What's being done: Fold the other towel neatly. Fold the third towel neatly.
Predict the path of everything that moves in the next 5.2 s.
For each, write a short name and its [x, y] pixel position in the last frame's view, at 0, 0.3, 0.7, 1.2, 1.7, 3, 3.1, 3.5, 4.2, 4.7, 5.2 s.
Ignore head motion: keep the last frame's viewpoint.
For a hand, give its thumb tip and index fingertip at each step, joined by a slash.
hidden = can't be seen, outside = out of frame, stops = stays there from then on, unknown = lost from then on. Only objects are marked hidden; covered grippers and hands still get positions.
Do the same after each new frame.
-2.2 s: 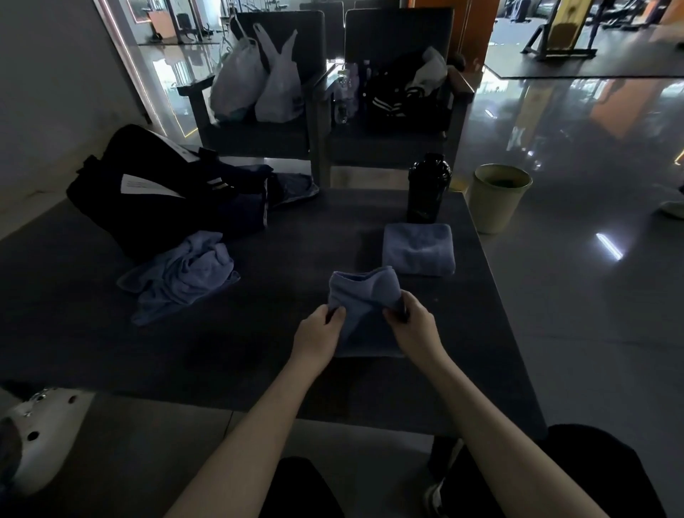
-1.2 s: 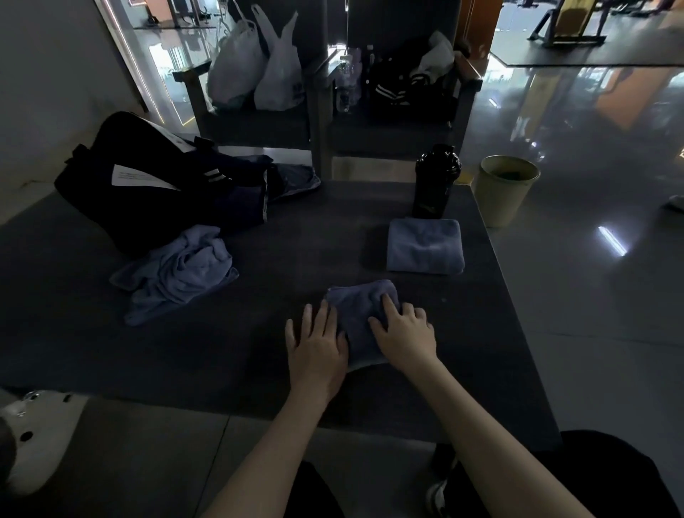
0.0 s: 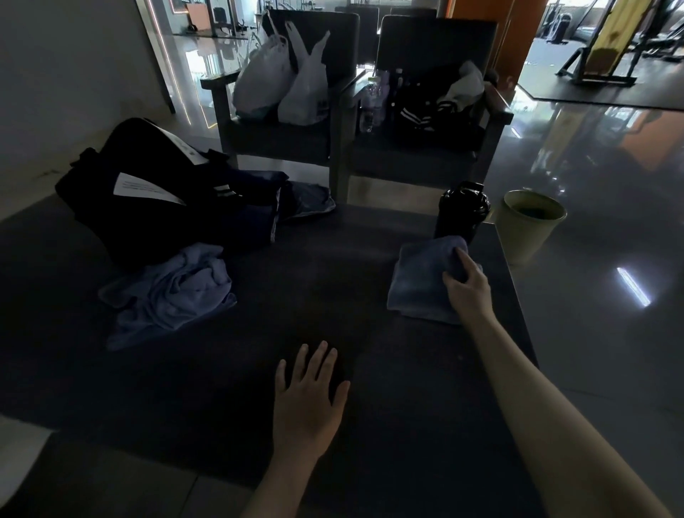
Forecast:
blue towel: [171, 294] [171, 294] [171, 294] [171, 294] [171, 294] [309, 331] [311, 335] [330, 363] [339, 381] [331, 371] [335, 336]
left hand: [346, 373]/[333, 338] [345, 381]/[334, 341] [346, 376]/[332, 340] [345, 374]/[332, 340] [300, 349]/[297, 323] [295, 352]/[292, 316] [289, 344]/[282, 316] [283, 346]/[275, 328] [263, 335]/[265, 330] [250, 324]/[251, 318] [223, 267]/[224, 253]
right hand: [447, 272]/[457, 247] [461, 275]/[472, 256] [425, 283]/[433, 268] [415, 305]/[419, 287] [362, 375]/[369, 344] [340, 392]/[343, 369] [354, 389]/[355, 382] [367, 357]/[383, 374] [390, 353]/[405, 370] [400, 352]/[401, 353] [451, 293]/[440, 293]

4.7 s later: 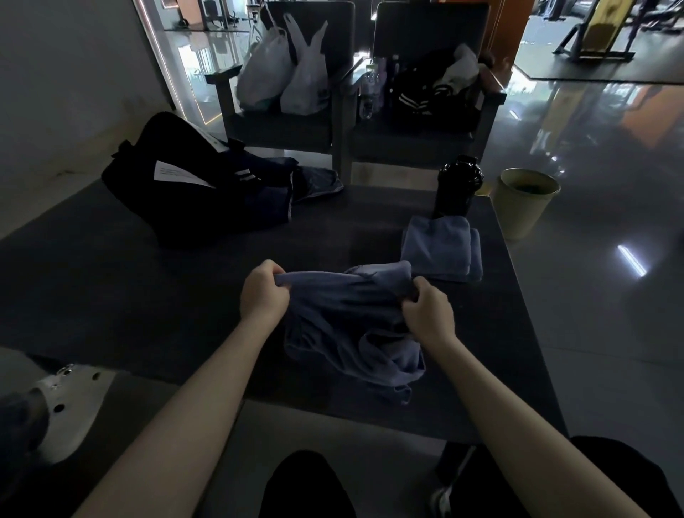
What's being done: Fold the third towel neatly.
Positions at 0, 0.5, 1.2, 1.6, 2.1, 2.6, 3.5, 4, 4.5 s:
blue towel: [351, 320] [354, 285] [340, 268] [331, 258] [334, 276] [335, 279] [353, 320] [360, 314] [365, 309]
left hand: [282, 281]/[283, 276] [267, 225]/[265, 215] [306, 245]/[285, 206] [310, 285]/[296, 288] [305, 324]/[297, 327] [321, 352]/[321, 330] [342, 354]/[333, 360] [355, 323]/[350, 338] [369, 314]/[371, 331]
right hand: [409, 298]/[410, 298] [449, 237]/[440, 238] [376, 232]/[391, 194] [353, 296]/[359, 276] [396, 272]/[394, 275] [368, 337]/[366, 328] [394, 323]/[414, 337] [376, 371]/[381, 374] [368, 367]/[365, 360]

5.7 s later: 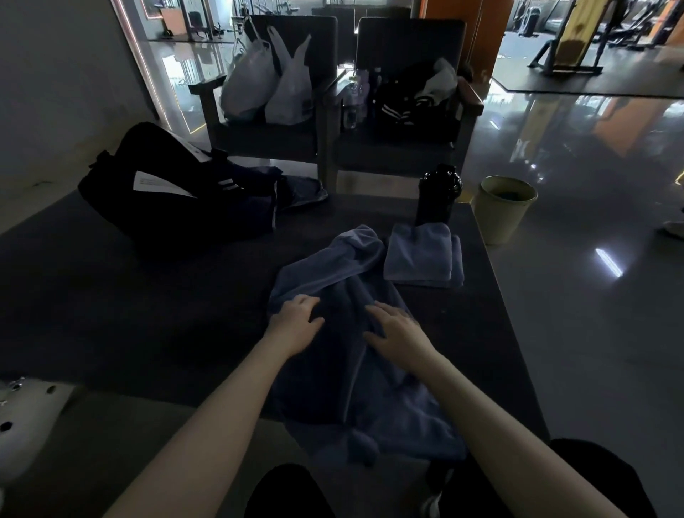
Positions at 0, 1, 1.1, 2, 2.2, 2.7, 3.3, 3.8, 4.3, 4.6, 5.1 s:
blue towel: [347, 347] [334, 321] [334, 320] [331, 317] [330, 313] [335, 312] [344, 308] [350, 306] [341, 305] [338, 304] [333, 308]
left hand: [321, 314]/[316, 295] [310, 232]/[303, 231] [319, 244]/[304, 238] [307, 233]/[298, 231] [329, 212]/[324, 202] [335, 233]/[339, 230] [349, 224]/[353, 222] [369, 211]/[367, 215] [335, 237]/[327, 225] [327, 251]/[307, 241] [322, 287]/[311, 274]
right hand: [363, 332]/[366, 301] [353, 298]/[362, 279] [353, 300]/[362, 283] stops

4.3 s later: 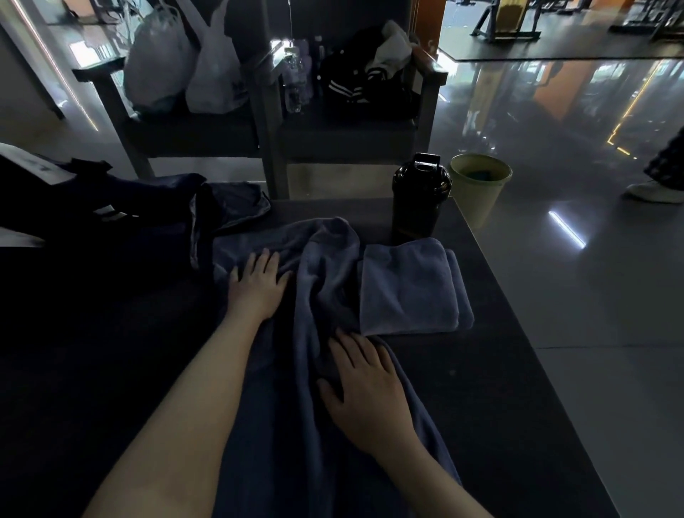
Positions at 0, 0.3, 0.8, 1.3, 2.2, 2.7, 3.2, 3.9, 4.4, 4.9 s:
blue towel: [305, 374] [299, 379] [291, 398] [295, 445] [295, 430] [287, 423] [284, 471] outside outside [284, 456]
left hand: [286, 269]/[273, 252] [274, 298]/[244, 285] [270, 371]/[252, 343] [260, 481]/[242, 425] [247, 458]/[229, 430] [246, 486]/[231, 447] outside outside outside [135, 463]/[139, 444]
right hand: [322, 380]/[332, 347] [323, 379]/[335, 347] [320, 387]/[338, 347] [345, 500]/[354, 434] [336, 490]/[351, 411] outside/[352, 481] outside outside outside [428, 414]/[417, 437]

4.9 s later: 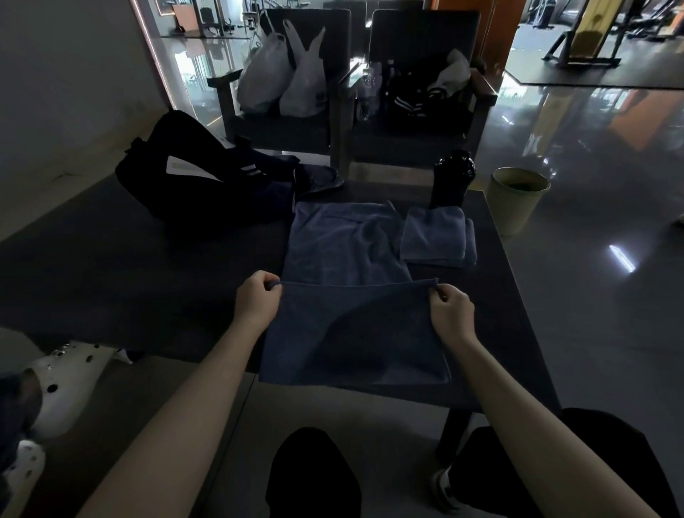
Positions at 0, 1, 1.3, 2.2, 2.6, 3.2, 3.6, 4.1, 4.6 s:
blue towel: [351, 295] [346, 297] [341, 303] [340, 295] [344, 293] [339, 297] [337, 314] [340, 325] [338, 325]
left hand: [277, 282]/[276, 278] [310, 327]/[302, 302] [301, 335]/[294, 310] [301, 234]/[297, 233] [296, 223]/[292, 220] [283, 222]/[293, 221] [290, 228]/[290, 224] [295, 274]/[289, 262] [258, 272]/[260, 272]
right hand: [434, 286]/[425, 298] [388, 330]/[394, 305] [379, 337]/[386, 314] [377, 227]/[378, 224] [381, 224]/[382, 219] [377, 213]/[374, 215] [389, 241]/[398, 228] [390, 279]/[396, 284] [401, 295]/[406, 302]

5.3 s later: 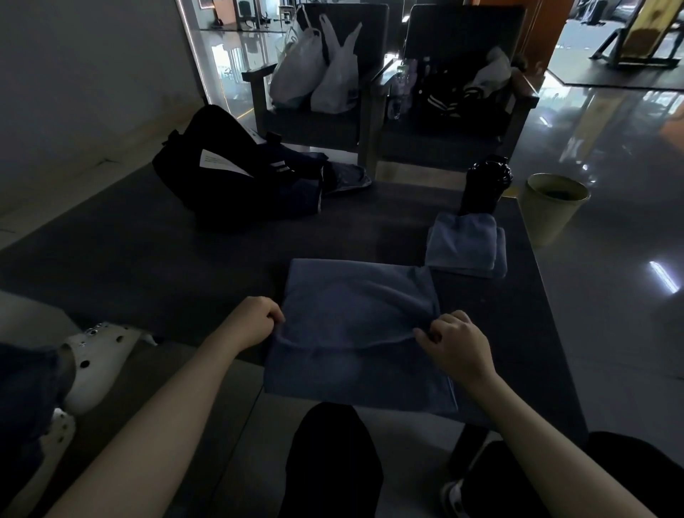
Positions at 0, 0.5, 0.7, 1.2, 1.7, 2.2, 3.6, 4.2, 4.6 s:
blue towel: [359, 335] [351, 325] [335, 313] [331, 315] [331, 315] [332, 318] [333, 330] [344, 314] [352, 322]
left hand: [265, 317]/[283, 323] [308, 312]/[299, 288] [296, 302]/[286, 281] [287, 251]/[281, 238] [266, 252]/[270, 253] [251, 282]/[260, 281] [325, 311]/[312, 287] [333, 304]/[319, 278] [330, 315]/[312, 291]
right hand: [418, 331]/[435, 344] [393, 321]/[403, 293] [377, 306]/[384, 281] [381, 259]/[384, 234] [396, 261]/[391, 256] [410, 289]/[402, 286] [335, 315]/[347, 284] [357, 303]/[369, 274] [371, 313]/[382, 284]

